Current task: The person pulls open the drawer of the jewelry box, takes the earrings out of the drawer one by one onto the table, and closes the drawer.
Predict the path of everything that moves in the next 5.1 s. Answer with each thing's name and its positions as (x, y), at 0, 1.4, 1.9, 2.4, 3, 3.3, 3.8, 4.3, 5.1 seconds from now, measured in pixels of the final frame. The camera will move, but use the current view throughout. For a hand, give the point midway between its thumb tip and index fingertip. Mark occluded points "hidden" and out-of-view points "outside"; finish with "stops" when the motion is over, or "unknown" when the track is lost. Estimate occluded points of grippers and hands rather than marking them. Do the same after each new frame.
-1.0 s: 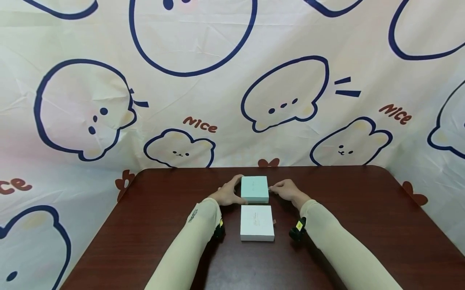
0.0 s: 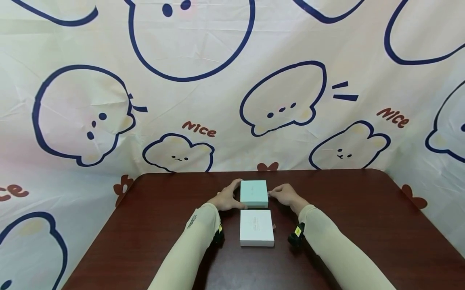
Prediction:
right hand: (265, 195) (266, 195) (266, 195) (267, 196) (270, 195) (272, 195) (274, 195) (276, 196) (278, 195)

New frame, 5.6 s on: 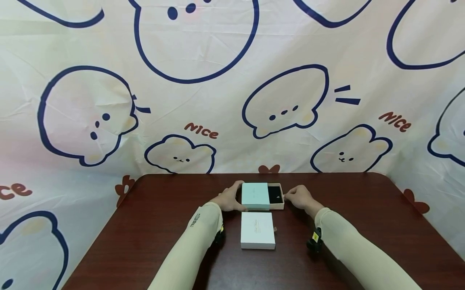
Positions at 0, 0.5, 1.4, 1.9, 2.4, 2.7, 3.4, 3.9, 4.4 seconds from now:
right hand: (281, 198) (281, 198) (281, 199) (281, 198) (285, 199) (285, 198) (289, 198) stops

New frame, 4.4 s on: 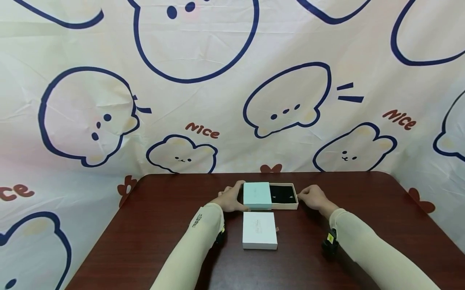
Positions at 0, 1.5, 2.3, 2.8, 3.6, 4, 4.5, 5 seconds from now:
right hand: (294, 199) (298, 197) (303, 189) (299, 186) (289, 189) (286, 190) (282, 191) (278, 195)

